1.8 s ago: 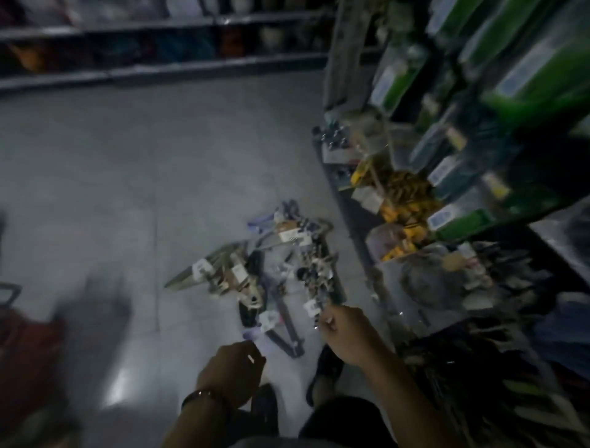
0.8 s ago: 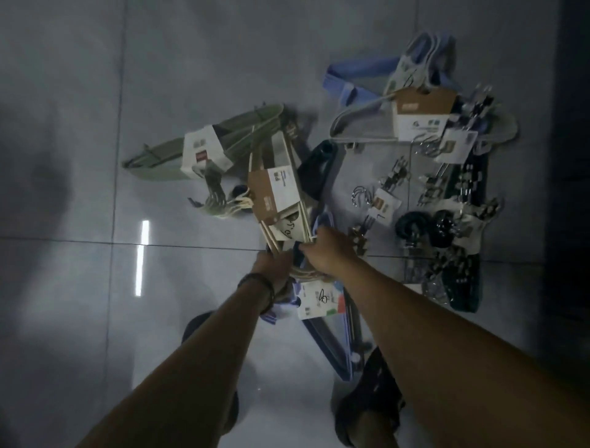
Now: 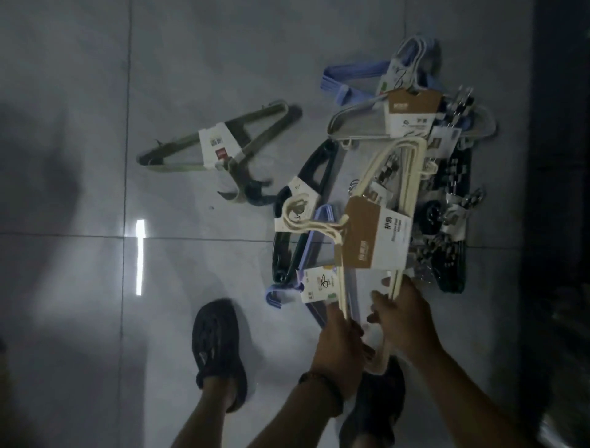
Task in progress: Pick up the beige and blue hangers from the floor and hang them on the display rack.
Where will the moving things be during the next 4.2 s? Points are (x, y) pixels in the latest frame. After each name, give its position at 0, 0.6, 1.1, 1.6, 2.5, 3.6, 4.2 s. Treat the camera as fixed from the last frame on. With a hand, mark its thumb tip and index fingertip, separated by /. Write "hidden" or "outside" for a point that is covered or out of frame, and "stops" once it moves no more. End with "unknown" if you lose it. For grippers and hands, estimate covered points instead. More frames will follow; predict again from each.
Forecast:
beige hanger pack: (378, 236) (322, 283) (323, 280) (347, 312) hidden hidden hidden
blue hanger pack: (321, 283) (321, 283) (327, 310) (336, 342) hidden hidden hidden
left hand: (365, 319)/(356, 303) (300, 309)/(278, 304) (325, 306)/(321, 308) (330, 352)/(311, 335) unknown
right hand: (369, 290)/(378, 286) (339, 316)/(348, 306) (341, 314)/(343, 307) (353, 371)/(364, 325) unknown

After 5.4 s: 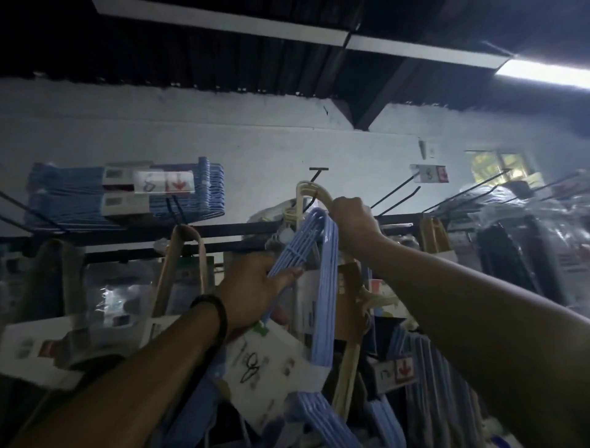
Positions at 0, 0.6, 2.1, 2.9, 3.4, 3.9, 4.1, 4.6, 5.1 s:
beige hanger pack: (336, 305) (308, 309) (311, 312) stops
blue hanger pack: (272, 369) (269, 367) (297, 324) (417, 309) (465, 285) (464, 269) (461, 264) (427, 296) (420, 295)
left hand: (300, 265)/(291, 288) (272, 256)/(278, 271) (294, 243)/(283, 267) (382, 247)/(383, 275) (435, 247)/(424, 248) (435, 223)/(436, 220) (431, 217)/(432, 216) (420, 276)/(406, 234) (403, 303)/(389, 275)
right hand: (333, 220)/(336, 219) (313, 254)/(328, 260) (326, 231)/(325, 240) (401, 232)/(415, 241) (448, 236)/(446, 230) (454, 212)/(455, 211) (456, 209)/(454, 205) (416, 257)/(415, 247) (415, 273)/(415, 262)

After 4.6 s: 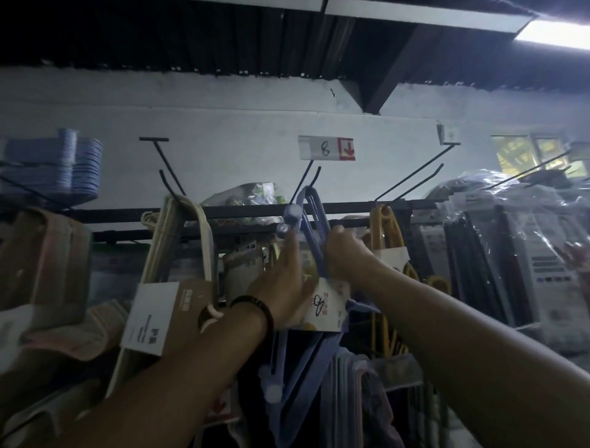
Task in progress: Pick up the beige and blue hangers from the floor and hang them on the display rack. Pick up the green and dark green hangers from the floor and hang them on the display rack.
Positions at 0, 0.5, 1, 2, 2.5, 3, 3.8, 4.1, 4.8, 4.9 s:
blue hanger pack: (318, 303) (313, 301) (262, 353) hidden hidden hidden hidden hidden hidden hidden
left hand: (313, 278)/(299, 224) (296, 309)/(292, 274) outside unknown
right hand: (331, 253)/(336, 240) (327, 272)/(334, 260) outside unknown

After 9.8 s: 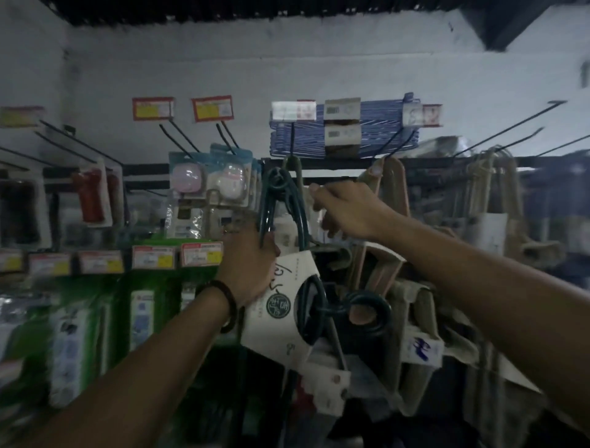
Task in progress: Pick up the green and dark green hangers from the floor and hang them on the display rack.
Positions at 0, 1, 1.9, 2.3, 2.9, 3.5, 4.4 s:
dark green hanger pack: (284, 309) outside outside outside outside outside outside
left hand: (269, 231)/(274, 239) outside outside outside outside outside outside
right hand: (312, 184)/(322, 212) outside outside outside outside outside outside

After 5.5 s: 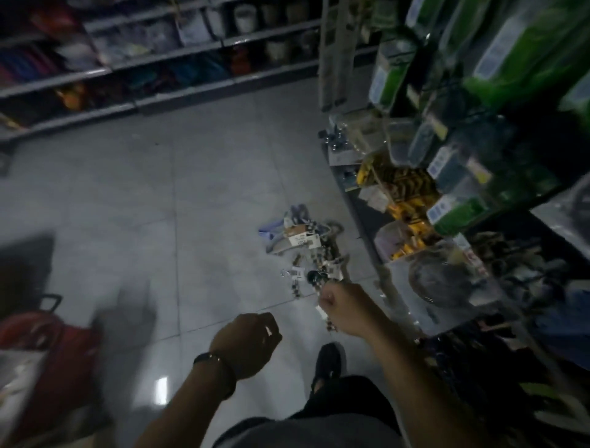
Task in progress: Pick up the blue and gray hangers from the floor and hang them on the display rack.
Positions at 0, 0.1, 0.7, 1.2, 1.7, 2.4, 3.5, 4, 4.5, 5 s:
gray hanger pack: (297, 236) (297, 236) (297, 236) (297, 236) (297, 233) (291, 225) (277, 214) (282, 212) (293, 200) (312, 143)
blue hanger pack: (289, 223) (289, 223) (289, 223) (289, 223) (289, 223) (289, 223) (275, 213) (280, 209) (286, 196) (311, 124)
left hand: (280, 331)/(277, 332) (280, 294)/(277, 297) (267, 211)/(265, 215) (274, 226)/(274, 226) (283, 234)/(283, 229) (276, 227)/(278, 229) (263, 219)/(261, 221) (268, 216)/(266, 215) (281, 204)/(283, 197) (297, 148)/(315, 134)
right hand: (319, 299)/(322, 304) (315, 270)/(318, 274) (295, 194)/(295, 202) (289, 230)/(292, 234) (291, 233)/(300, 239) (291, 228)/(304, 230) (277, 218)/(281, 224) (275, 212)/(282, 218) (288, 200)/(288, 204) (314, 116)/(321, 126)

